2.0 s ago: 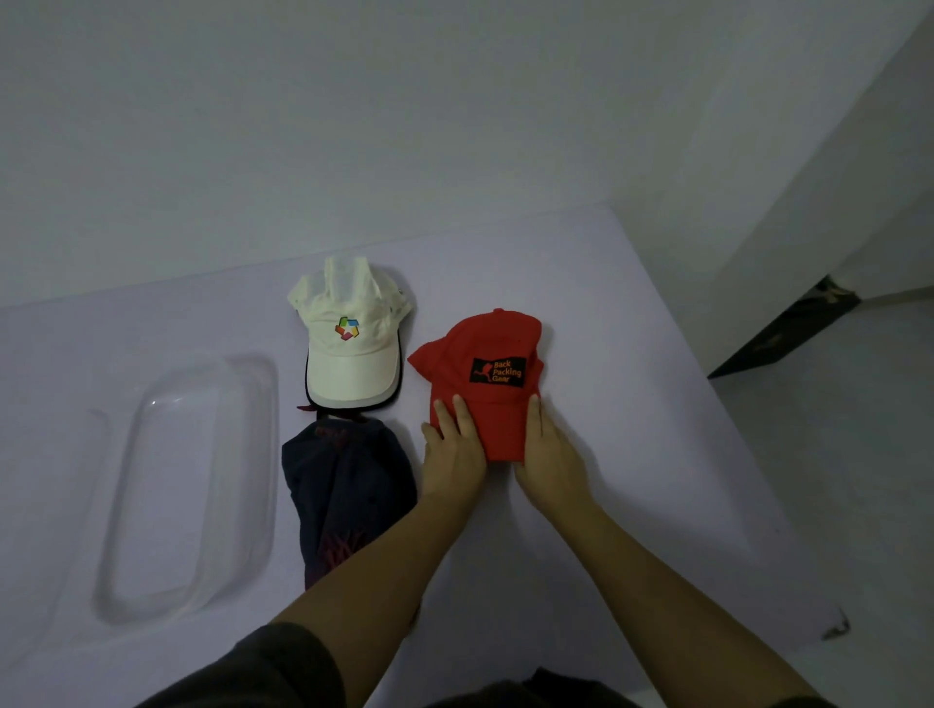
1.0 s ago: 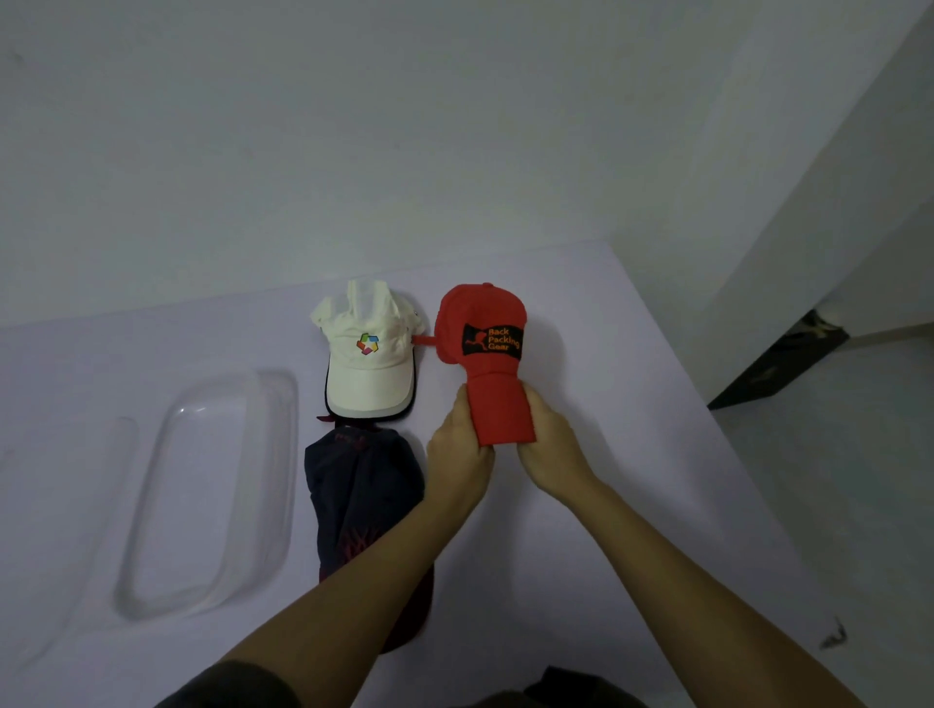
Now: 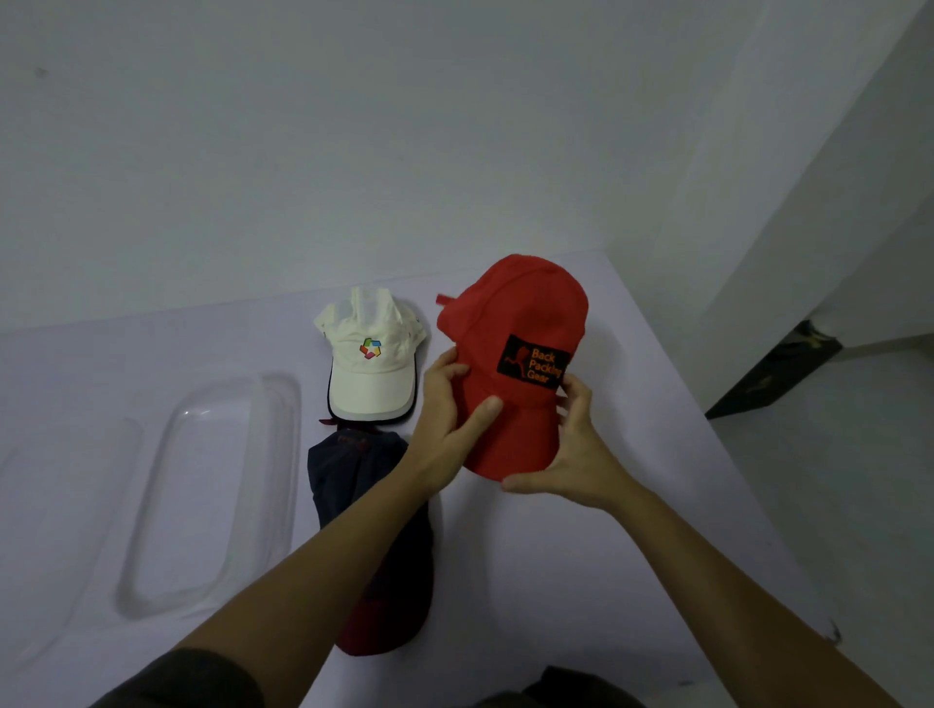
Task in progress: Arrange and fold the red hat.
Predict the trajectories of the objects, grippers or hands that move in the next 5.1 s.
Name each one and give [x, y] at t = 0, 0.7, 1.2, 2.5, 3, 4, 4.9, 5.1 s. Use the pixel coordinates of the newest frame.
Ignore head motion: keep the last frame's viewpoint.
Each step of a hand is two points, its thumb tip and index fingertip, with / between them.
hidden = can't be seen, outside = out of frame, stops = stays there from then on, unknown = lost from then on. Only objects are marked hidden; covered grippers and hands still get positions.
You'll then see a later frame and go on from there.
red cap with black patch: [520, 365] [507, 350] [495, 367] [504, 353] [490, 359] [507, 430] stops
navy cap with maroon brim: [368, 518] [368, 518] [368, 518] [368, 518] [368, 518] [368, 518] [366, 547] [362, 552]
left hand: [504, 400]/[468, 356] [505, 376]/[476, 333] [499, 380]/[479, 353] [489, 456]/[460, 360] [473, 421]/[453, 372] [473, 498]/[479, 430] [363, 471]/[358, 472] [356, 475]/[348, 476]
right hand: [498, 486]/[549, 371] [487, 478]/[533, 345] [479, 481]/[523, 354] [535, 413]/[554, 346] [507, 416]/[528, 357] [549, 512]/[539, 446] [378, 516]/[387, 466] [373, 522]/[375, 487]

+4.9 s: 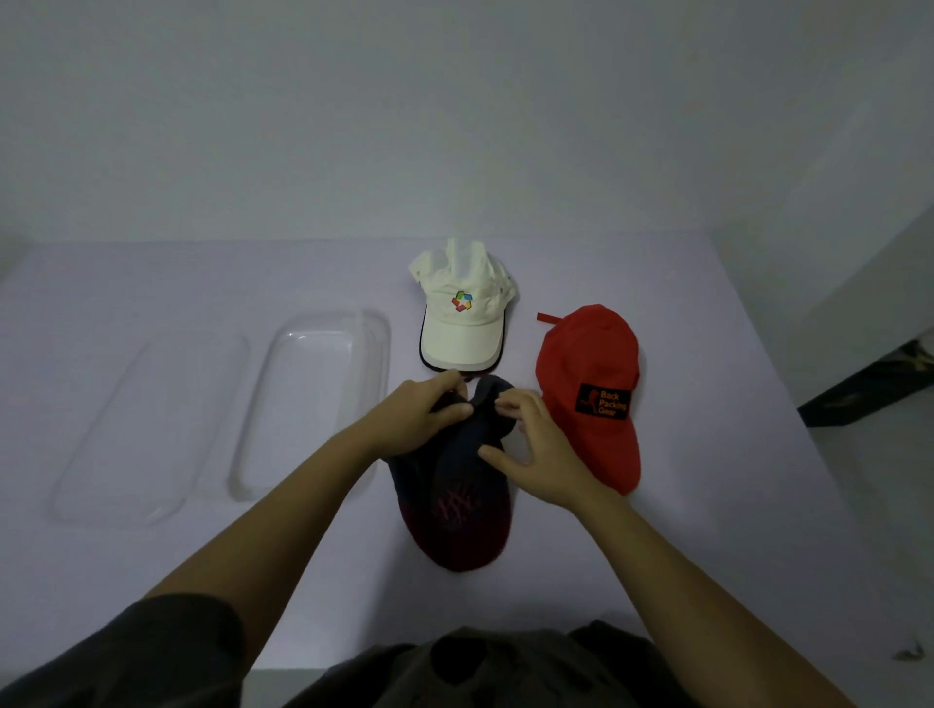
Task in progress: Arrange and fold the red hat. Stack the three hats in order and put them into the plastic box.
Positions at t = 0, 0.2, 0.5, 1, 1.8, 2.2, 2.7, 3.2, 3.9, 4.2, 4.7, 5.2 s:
navy cap with maroon brim: [454, 479] [449, 483] [442, 500] [456, 495] [445, 490] [447, 501] stops
white cap with colorful logo: [463, 307] [463, 307] [463, 307] [463, 307] [463, 307] [463, 307] [464, 307] [460, 327] [456, 328] [464, 320] [461, 314] [455, 304]
left hand: [471, 405]/[465, 406] [467, 406]/[459, 407] [466, 420]/[456, 409] [427, 437]/[440, 432] [394, 408]/[398, 418] [418, 330]/[426, 329] [465, 301]/[464, 241] [467, 320]/[462, 309] [469, 272]/[467, 277] [422, 248]/[442, 276] [409, 261]/[432, 284] [409, 257]/[427, 256]
right hand: [480, 449]/[489, 405] [474, 453]/[476, 423] [473, 450]/[474, 457] [508, 422]/[488, 425] [505, 422]/[499, 425] [486, 353]/[487, 339] [457, 357]/[507, 333] [452, 367]/[512, 318] [492, 268]/[475, 281] [514, 257]/[495, 286] [499, 257]/[473, 288] [506, 280]/[483, 300]

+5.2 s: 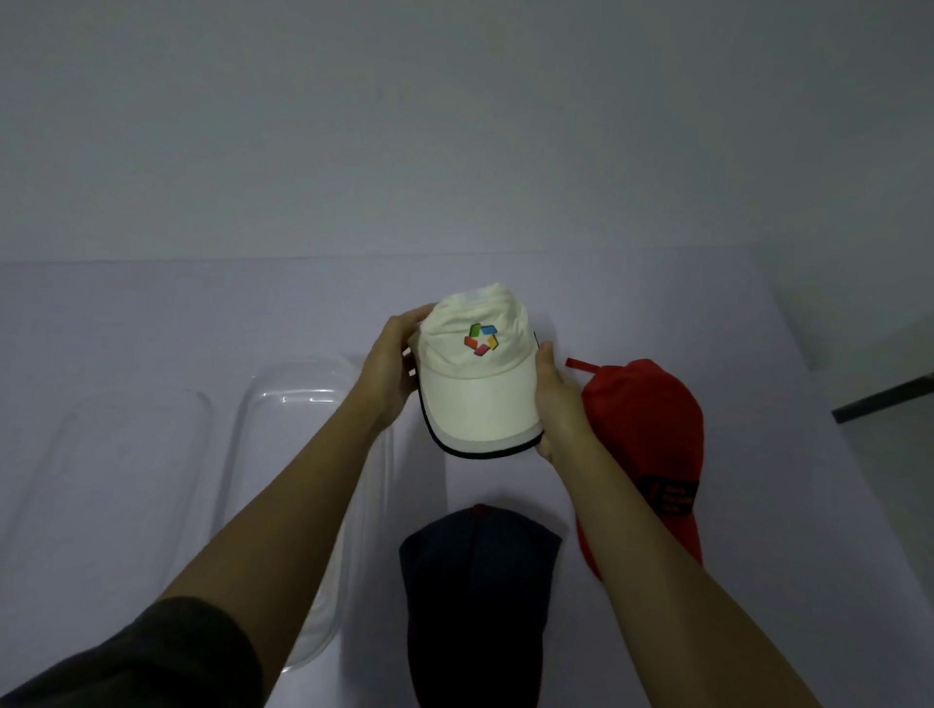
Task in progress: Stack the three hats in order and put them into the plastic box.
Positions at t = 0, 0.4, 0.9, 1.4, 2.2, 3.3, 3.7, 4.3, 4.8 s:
red cap with black patch: [652, 461] [652, 461] [652, 461] [652, 461] [652, 461] [667, 500] [665, 491] stops
white cap with colorful logo: [479, 371] [477, 367] [471, 391] [455, 399] [466, 411] stops
left hand: [422, 318]/[444, 315] [419, 309]/[431, 316] [477, 305]/[464, 323] [499, 321]/[502, 315] [499, 308]/[504, 289] [674, 468]/[670, 452] [655, 451]/[661, 426] [625, 441]/[666, 419] [631, 421]/[616, 442]
right hand: [545, 342]/[514, 365] [548, 347]/[518, 361] [535, 365]/[514, 385] [513, 381]/[496, 395] [559, 405]/[562, 383] [707, 496]/[705, 453] [696, 453]/[701, 432] [698, 435]/[675, 423] [715, 429]/[713, 451]

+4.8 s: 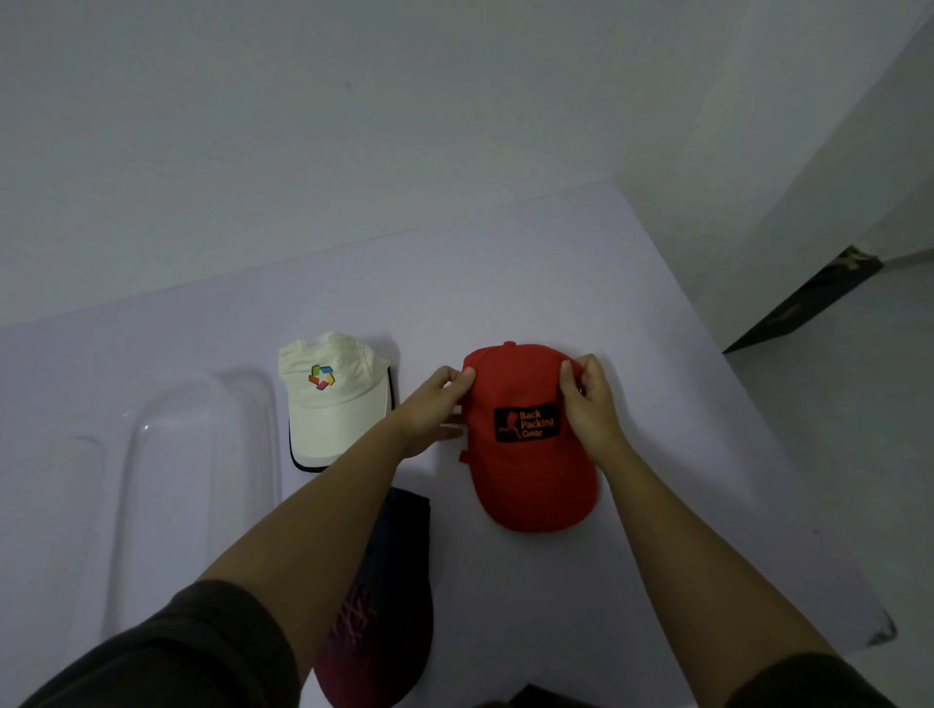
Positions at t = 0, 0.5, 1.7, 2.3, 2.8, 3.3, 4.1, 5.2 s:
red cap with black patch: [527, 432] [524, 423] [519, 437] [517, 439] [509, 444] [500, 446] stops
navy cap with maroon brim: [376, 599] [376, 599] [376, 599] [376, 599] [376, 599] [376, 599] [351, 560] [136, 533]
left hand: [476, 371]/[473, 394] [447, 342]/[472, 392] [459, 387]/[471, 386] [457, 394]/[458, 400] [445, 379]/[459, 386] [373, 413]/[378, 396] [278, 531]/[298, 514] outside/[28, 498]
right hand: [562, 362]/[563, 383] [574, 354]/[572, 370] [556, 369]/[544, 374] [561, 366]/[550, 379] [549, 361]/[541, 380] [479, 435]/[481, 407] [375, 521]/[371, 495] [146, 501]/[175, 489]

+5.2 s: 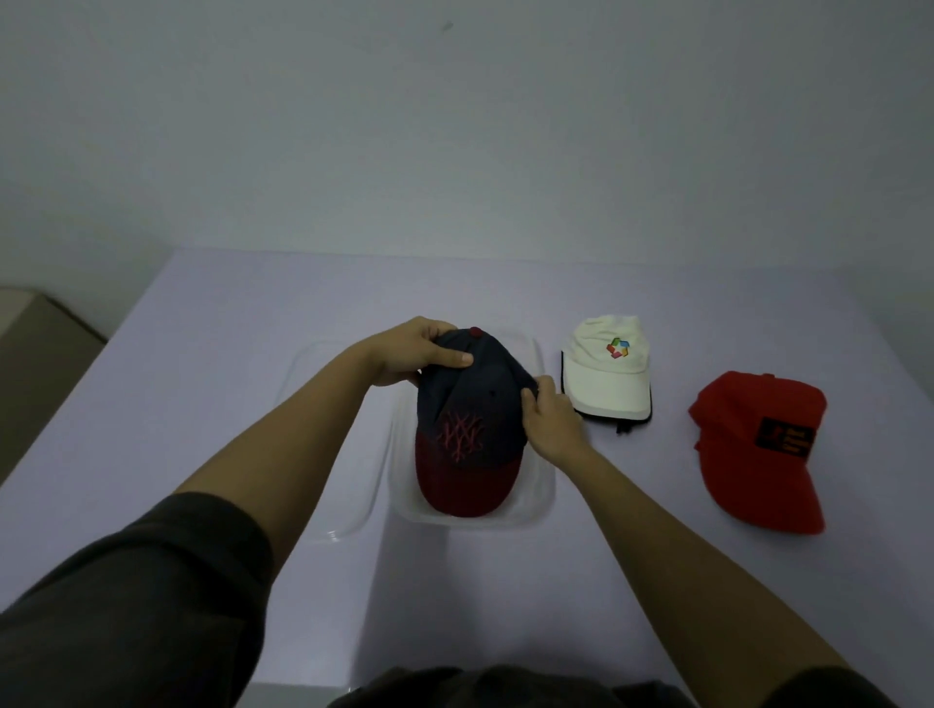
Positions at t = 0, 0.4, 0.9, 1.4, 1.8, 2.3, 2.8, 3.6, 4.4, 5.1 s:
navy cap with maroon brim: [471, 420] [470, 436] [478, 445] [472, 447] [476, 447] [475, 448] [476, 446] [475, 447] [501, 437] [501, 437]
left hand: [469, 362]/[473, 357] [476, 383]/[478, 379] [478, 382]/[464, 384] [501, 401]/[497, 364] [493, 377]/[505, 374] [498, 378]/[499, 388] [496, 377]/[485, 387] [472, 367]/[455, 389] [633, 326]/[624, 348] [787, 405]/[727, 397]
right hand: [524, 390]/[527, 393] [524, 431]/[529, 424] [540, 464]/[544, 418] [523, 452]/[529, 423] [523, 411]/[524, 406] [521, 407]/[518, 406] [524, 402]/[513, 411] [514, 404]/[528, 424] [685, 395]/[688, 385] [793, 485]/[800, 490]

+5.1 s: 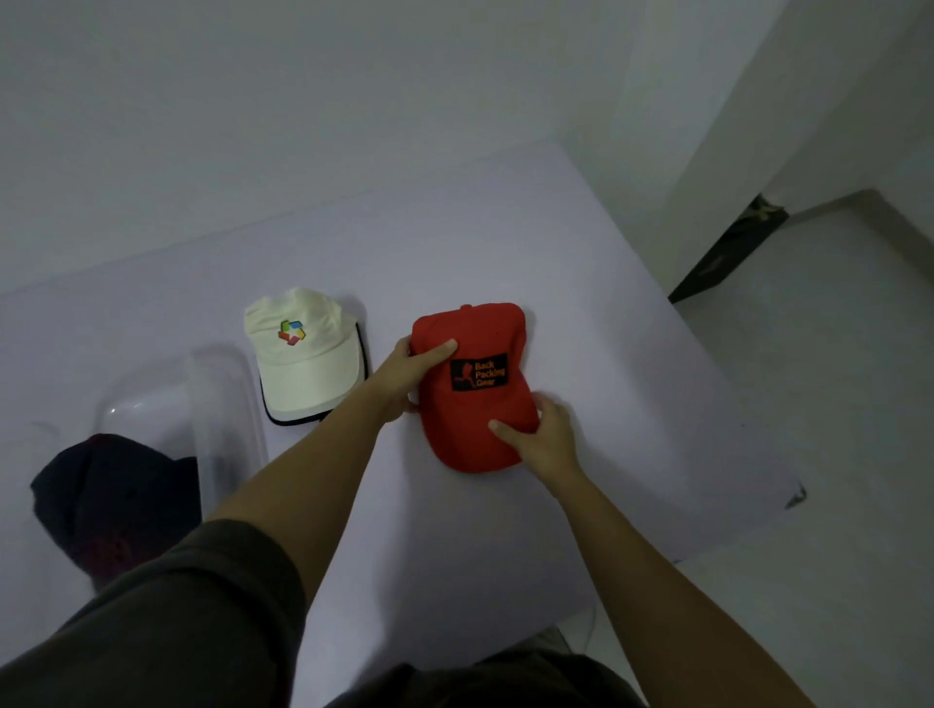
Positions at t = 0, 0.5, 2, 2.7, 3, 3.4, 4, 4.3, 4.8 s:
red cap with black patch: [473, 384] [470, 393] outside [144, 420] [144, 414] [130, 425] [118, 423] [110, 423] [108, 425]
navy cap with maroon brim: [117, 511] [117, 511] [79, 553] [63, 558] [53, 558] [81, 552] [84, 553] [81, 552] [102, 546]
left hand: [458, 342]/[429, 340] [448, 355]/[441, 350] outside [56, 479]/[98, 465] [51, 466]/[92, 411] [31, 446]/[73, 426] [41, 471]/[44, 437] [33, 479]/[27, 440] [82, 522]/[67, 466]
right hand: [485, 423]/[523, 406] [478, 438]/[514, 398] [102, 548]/[128, 449] [87, 554]/[111, 458] [53, 538]/[106, 421] [78, 521]/[129, 407] [60, 517]/[138, 427] [77, 483]/[143, 409] [128, 439]/[136, 419]

